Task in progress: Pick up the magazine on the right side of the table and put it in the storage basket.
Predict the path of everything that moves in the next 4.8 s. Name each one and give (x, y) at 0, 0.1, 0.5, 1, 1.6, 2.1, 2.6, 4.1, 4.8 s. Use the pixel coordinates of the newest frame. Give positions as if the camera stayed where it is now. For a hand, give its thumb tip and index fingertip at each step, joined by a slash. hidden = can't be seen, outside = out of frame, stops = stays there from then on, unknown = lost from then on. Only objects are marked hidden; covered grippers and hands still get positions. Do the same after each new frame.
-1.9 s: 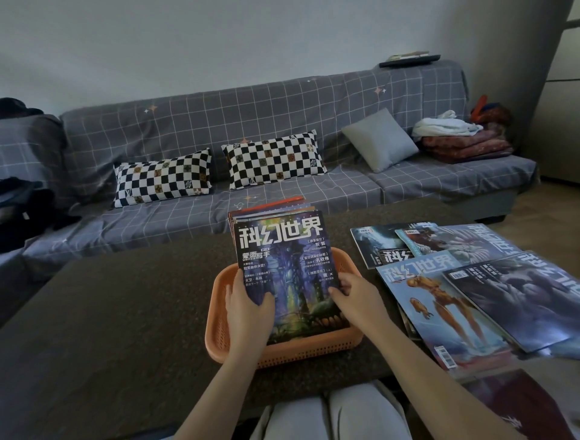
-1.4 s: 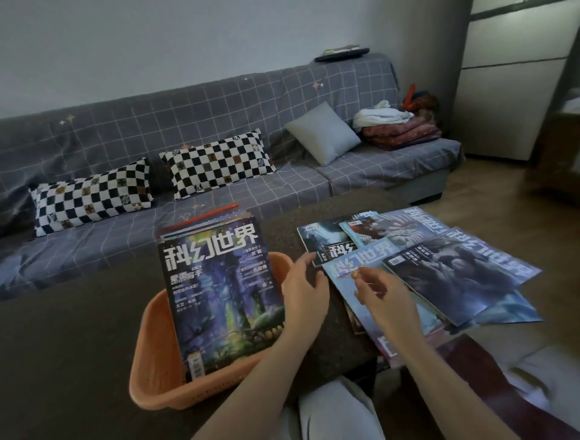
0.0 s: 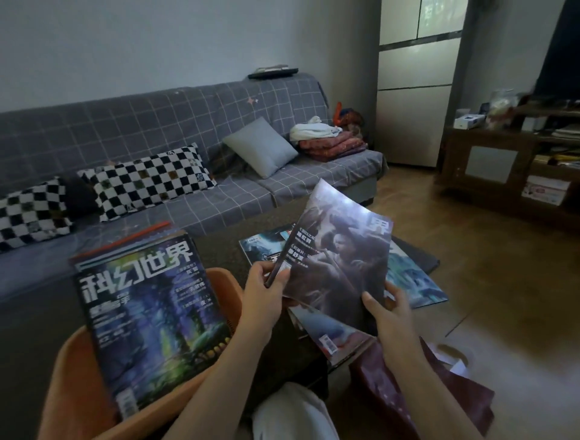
magazine with grey-brown figures cover: (337, 255) (310, 251) (201, 272) (158, 314) (160, 315) (160, 319) (160, 319) hidden hidden
light blue magazine with orange robot cover: (331, 334) (331, 334) (331, 334) (331, 334) (331, 334) (331, 334) (325, 296) (111, 319) (114, 310)
stack of magazines: (152, 318) (152, 318) (152, 318) (152, 318) (152, 318) (152, 318) (152, 318) (152, 318) (112, 248)
left hand: (283, 268)/(280, 268) (256, 271)/(254, 273) (153, 325)/(137, 301) (116, 358)/(96, 341) (133, 349)/(116, 324) (277, 297)/(269, 277) (305, 313)/(288, 299) (107, 334)/(97, 320) (116, 319)/(111, 308)
right hand: (362, 294)/(374, 280) (340, 287)/(352, 271) (246, 295)/(254, 269) (216, 316)/(218, 284) (217, 313)/(221, 288) (316, 283)/(318, 270) (353, 290)/(373, 286) (205, 297)/(213, 292) (175, 276)/(181, 273)

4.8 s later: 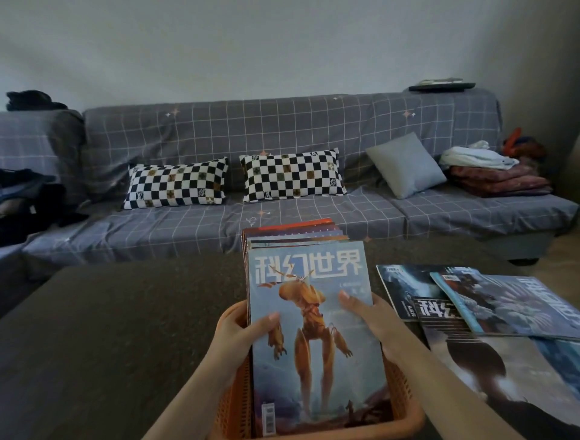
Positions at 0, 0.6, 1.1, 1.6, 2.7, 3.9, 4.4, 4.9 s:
light blue magazine with orange robot cover: (316, 334) (309, 322) (309, 328) (307, 325) (305, 314) stops
stack of magazines: (297, 249) (301, 252) (305, 261) (305, 262) (301, 252) (302, 249) (303, 237) (303, 237)
left hand: (281, 321)/(267, 301) (275, 317)/(259, 279) (279, 321)/(256, 278) (279, 309)/(262, 279) (281, 313)/(264, 282) (286, 324)/(246, 291) (287, 358)/(272, 347) (417, 376)/(417, 365)
right hand: (338, 296)/(334, 290) (339, 318)/(335, 283) (344, 320)/(335, 289) (332, 319)/(331, 285) (327, 331)/(329, 293) (327, 330)/(348, 291) (362, 359)/(372, 317) (448, 393)/(446, 363)

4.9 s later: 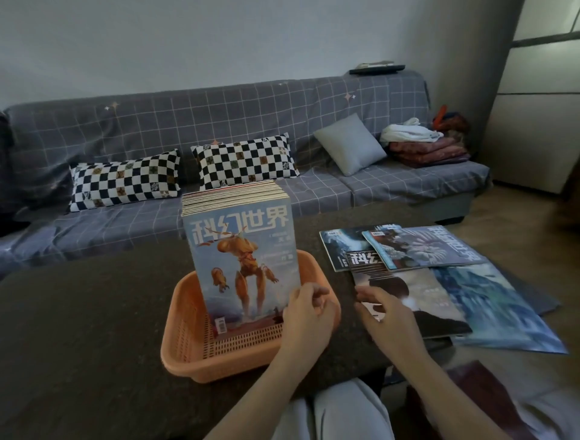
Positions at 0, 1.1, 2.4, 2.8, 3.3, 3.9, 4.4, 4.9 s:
brown magazine with dark sphere cover: (408, 299) (403, 303) (261, 243) (251, 264) (252, 270) stops
stack of magazines: (236, 204) (236, 204) (236, 204) (236, 204) (236, 204) (236, 204) (237, 217) (238, 220)
left hand: (330, 296)/(329, 288) (385, 305)/(360, 296) (220, 287)/(205, 261) (211, 298)/(204, 296) (211, 296)/(205, 299) (213, 294)/(216, 309) (222, 272)/(192, 259) (225, 274)/(207, 256)
right hand: (354, 305)/(353, 286) (446, 327)/(457, 332) (293, 270)/(298, 254) (283, 278)/(288, 251) (289, 278)/(296, 252) (284, 276)/(291, 250) (273, 271)/(287, 249) (268, 272)/(284, 250)

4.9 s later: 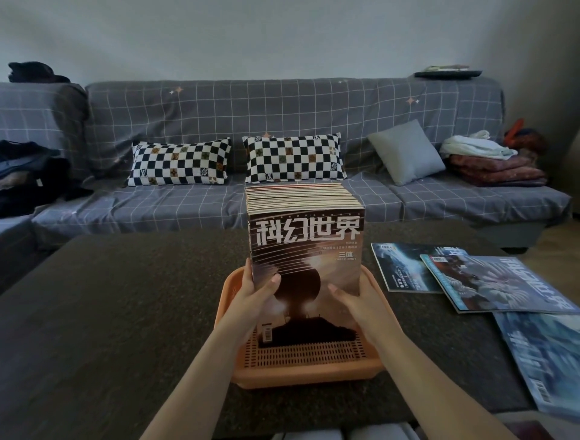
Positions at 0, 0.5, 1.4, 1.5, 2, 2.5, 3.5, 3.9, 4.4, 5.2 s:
lavender magazine with white shell shapes cover: (496, 283) (496, 283) (496, 283) (496, 283) (496, 283) (496, 283) (495, 289) (483, 263) (346, 250) (311, 282)
stack of magazines: (302, 222) (301, 220) (299, 199) stops
left hand: (283, 279)/(261, 254) (282, 276)/(258, 252) (300, 310)/(302, 308) (316, 311)/(317, 308) (423, 304)/(426, 302) (481, 284)/(469, 272) (471, 280)/(457, 265) (439, 260)/(431, 244) (288, 263)/(292, 249) (270, 307)/(263, 304)
right hand: (326, 283)/(342, 261) (323, 286)/(341, 263) (343, 303)/(372, 270) (350, 309)/(369, 276) (449, 316)/(457, 296) (511, 305)/(524, 300) (524, 322)/(534, 336) (523, 297)/(536, 288) (387, 271)/(395, 258) (348, 292)/(360, 275)

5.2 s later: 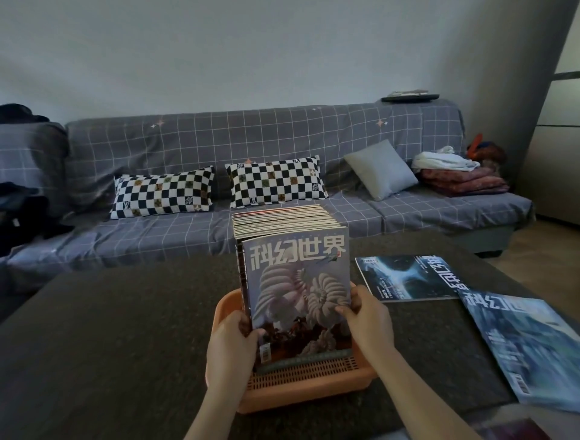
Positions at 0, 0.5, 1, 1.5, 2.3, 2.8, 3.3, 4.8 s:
lavender magazine with white shell shapes cover: (300, 299) (295, 300) (294, 299) (288, 299) (288, 299) (288, 299) (288, 299) hidden
blue-green magazine with mountain cover: (530, 345) (530, 345) (530, 345) (530, 345) (537, 347) (533, 365) (463, 324) (296, 300)
left hand: (262, 326)/(255, 324) (248, 318)/(245, 308) (252, 316)/(234, 310) (342, 317)/(343, 316) (513, 360)/(495, 344) (515, 369)/(510, 374) (418, 339)/(426, 340) (261, 329)/(250, 330)
right hand: (335, 305)/(345, 288) (330, 307)/(338, 279) (331, 308)/(343, 277) (373, 319)/(377, 298) (553, 376)/(569, 368) (561, 398)/outside (509, 368)/(529, 365) (330, 314)/(345, 284)

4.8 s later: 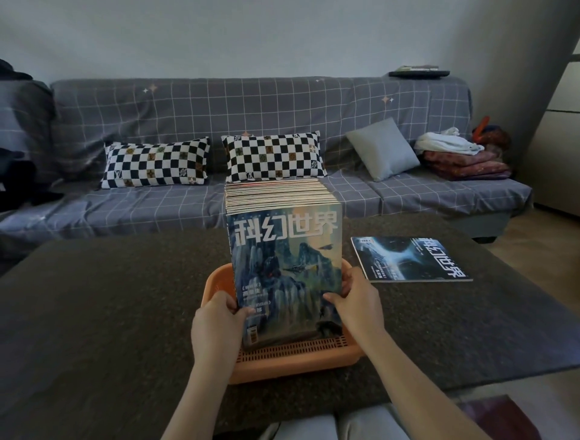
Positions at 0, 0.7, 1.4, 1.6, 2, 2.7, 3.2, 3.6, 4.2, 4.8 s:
dark magazine with glowing blue space cover: (409, 259) (409, 259) (409, 259) (409, 259) (409, 259) (451, 250) (486, 254) (568, 240) (354, 249) (286, 282)
left hand: (252, 305)/(240, 305) (245, 296)/(243, 298) (335, 296)/(328, 288) (381, 283)/(376, 273) (426, 252)/(415, 246) (411, 253)/(390, 233) (414, 243)/(407, 239) (428, 222)/(416, 218) (282, 237)/(279, 238) (252, 285)/(240, 278)
right hand: (323, 293)/(340, 263) (323, 292)/(326, 273) (368, 292)/(373, 273) (416, 290)/(419, 274) (447, 277)/(454, 276) (431, 272)/(457, 270) (445, 278)/(485, 278) (493, 260)/(487, 259) (370, 247)/(368, 244) (322, 278)/(332, 257)

